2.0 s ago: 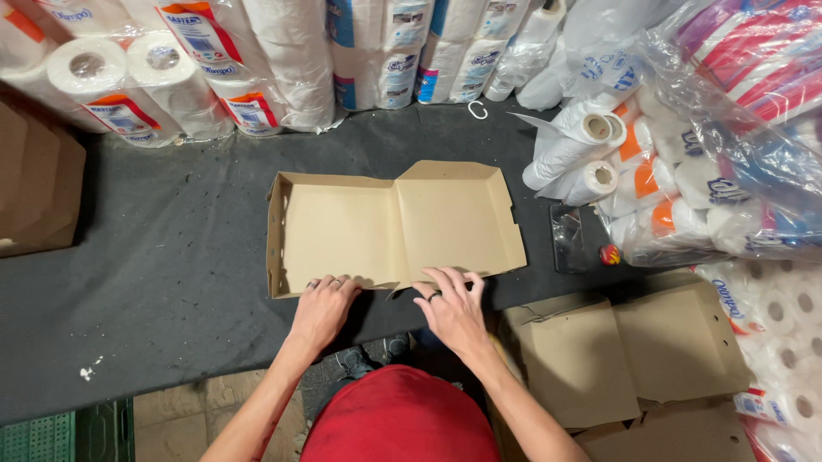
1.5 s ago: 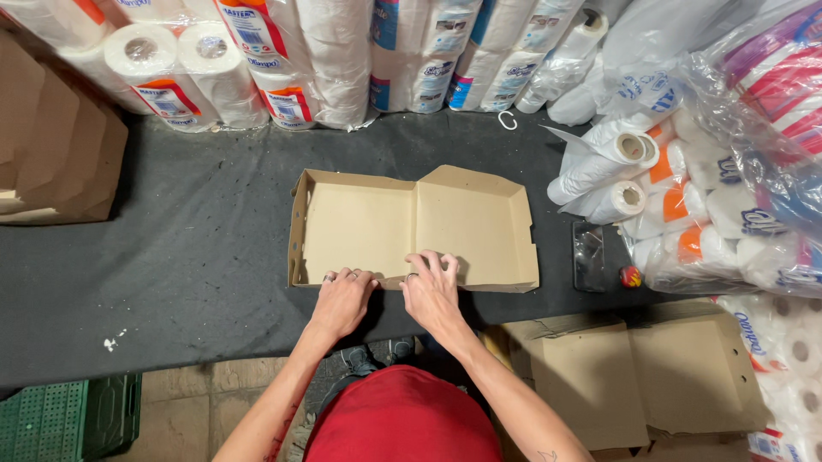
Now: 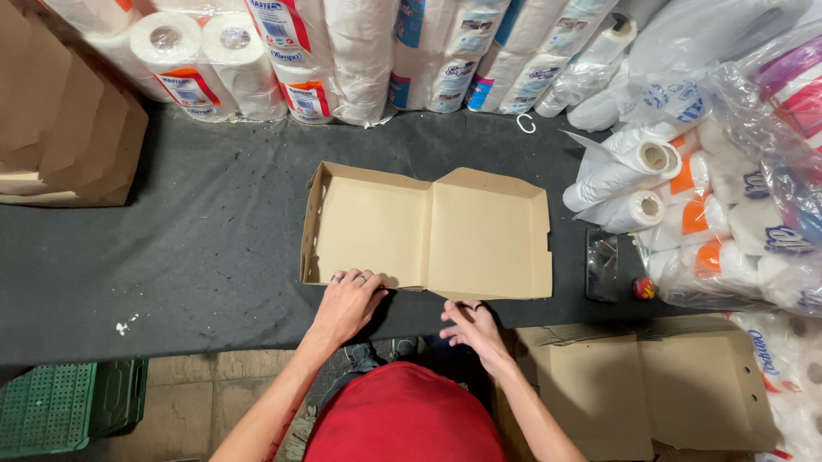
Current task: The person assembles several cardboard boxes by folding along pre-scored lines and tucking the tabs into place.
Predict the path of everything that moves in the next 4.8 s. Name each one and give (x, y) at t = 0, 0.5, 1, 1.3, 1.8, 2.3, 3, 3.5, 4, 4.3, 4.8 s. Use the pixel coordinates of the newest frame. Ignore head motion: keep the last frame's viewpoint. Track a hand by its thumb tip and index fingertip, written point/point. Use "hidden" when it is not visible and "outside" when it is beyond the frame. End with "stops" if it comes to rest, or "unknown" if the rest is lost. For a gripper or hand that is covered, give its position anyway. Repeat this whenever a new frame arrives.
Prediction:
brown cardboard clamshell box: (428, 235) (436, 218) (434, 208) (430, 197) (431, 198) (431, 200) (432, 199) (431, 198) (421, 261) (422, 263) (355, 241)
left hand: (385, 295)/(382, 289) (328, 313)/(339, 291) (415, 321)/(419, 317) (436, 317)/(433, 303) (354, 309)/(356, 303) (358, 302)/(359, 299) (364, 307)/(364, 299) (356, 309)/(364, 304) (340, 247)/(364, 266) (380, 282)/(360, 275) (329, 300)/(307, 278)
right hand: (446, 303)/(453, 303) (462, 280)/(507, 251) (470, 267)/(493, 234) (459, 319)/(457, 303) (478, 323)/(479, 314) (480, 323)/(477, 321) (460, 318)/(460, 293) (484, 218)/(495, 196) (510, 270)/(491, 268) (458, 298)/(477, 284) (392, 308)/(410, 268)

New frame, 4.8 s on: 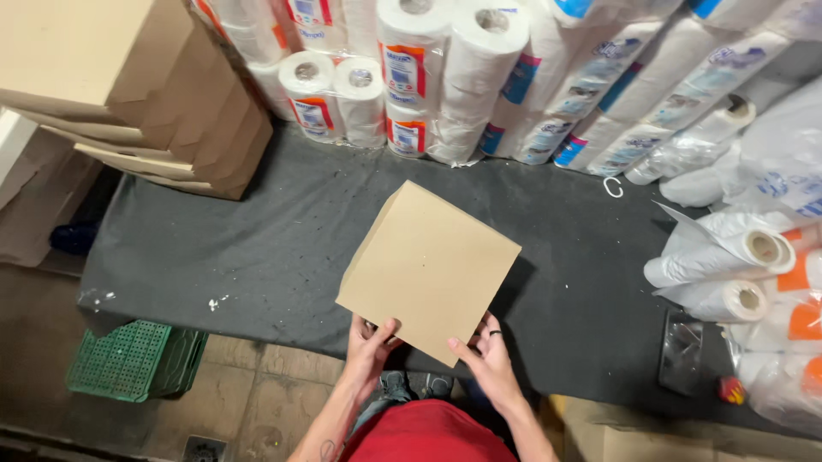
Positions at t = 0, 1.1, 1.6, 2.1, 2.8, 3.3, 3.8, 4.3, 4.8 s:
brown cardboard clamshell box: (429, 271) (21, 15) (25, 5) stops
brown cardboard clamshell box: (694, 447) hidden hidden hidden hidden hidden outside outside outside
left hand: (394, 322)/(376, 295) outside/(11, 86) (119, 191)/(159, 191) (160, 205)/(182, 193) (93, 171)/(119, 152) (6, 113)/(34, 94) unknown
right hand: (451, 343)/(474, 307) (465, 352)/(471, 328) (466, 350)/(473, 326) (467, 349)/(475, 325) (465, 348)/(473, 324) (477, 375)/(481, 359) outside outside outside

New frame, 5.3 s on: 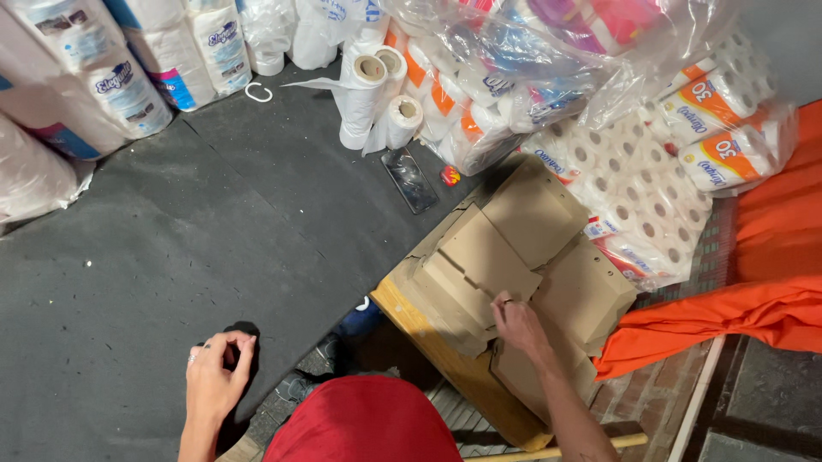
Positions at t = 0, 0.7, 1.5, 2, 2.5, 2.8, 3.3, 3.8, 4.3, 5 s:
brown cardboard clamshell box: (509, 244) (387, 180) (201, 314) (193, 312) (190, 312) (191, 306) (182, 309) (186, 300) (224, 262) (188, 284)
left hand: (249, 344)/(245, 347) (309, 360)/(289, 332) (169, 434)/(157, 454) (224, 378)/(227, 369) (233, 364)/(237, 359) (244, 358)/(237, 340) (239, 358)/(215, 357) (247, 353)/(233, 341) (166, 435)/(166, 429) (185, 405)/(168, 407)
right hand: (497, 305)/(497, 308) (351, 269)/(335, 256) (283, 364)/(259, 344) (280, 321)/(285, 320) (287, 329)/(269, 312) (274, 337)/(255, 324) (286, 328)/(264, 317) (271, 325)/(267, 321) (264, 351)/(238, 339) (236, 358)/(243, 363)

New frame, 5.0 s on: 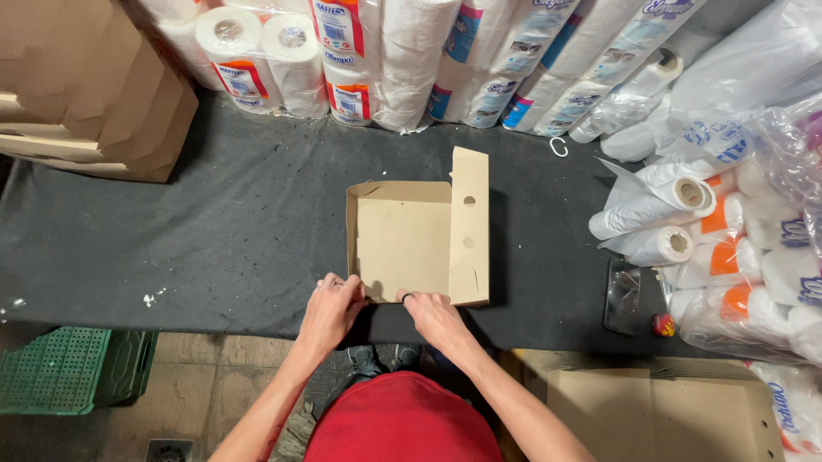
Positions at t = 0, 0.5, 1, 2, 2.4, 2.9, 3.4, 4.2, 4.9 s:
brown cardboard clamshell box: (430, 237) (442, 240) (442, 209) (449, 240) (441, 245) (439, 244) (436, 245) (432, 245) (429, 212)
left hand: (362, 306)/(356, 298) (355, 283)/(370, 278) (445, 292)/(441, 281) (393, 289)/(389, 284) (390, 289)/(388, 288) (396, 286)/(391, 294) (394, 288)/(390, 299) (312, 303)/(324, 286) (399, 342)/(411, 332)
right hand: (411, 308)/(411, 316) (485, 298)/(489, 302) (473, 346)/(486, 322) (498, 329)/(514, 304) (434, 307)/(441, 308) (433, 302)/(437, 305) (429, 301)/(434, 302) (397, 342)/(402, 329) (496, 224)/(504, 211)

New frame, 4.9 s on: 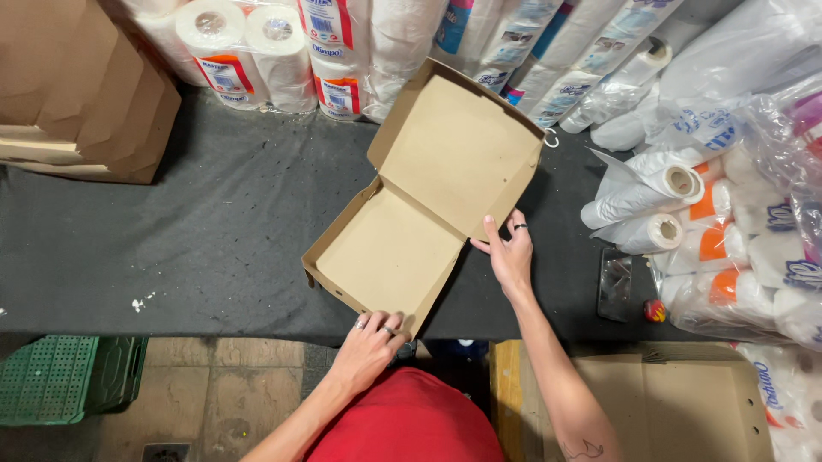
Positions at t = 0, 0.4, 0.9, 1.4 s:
brown cardboard clamshell box: (421, 208) (437, 190) stops
left hand: (394, 340)/(407, 329) (445, 310)/(438, 299) (372, 304)/(373, 295) (340, 275)/(337, 268)
right hand: (489, 219)/(496, 206) (447, 323)/(452, 303) (436, 311)/(437, 294) (437, 313)/(435, 293)

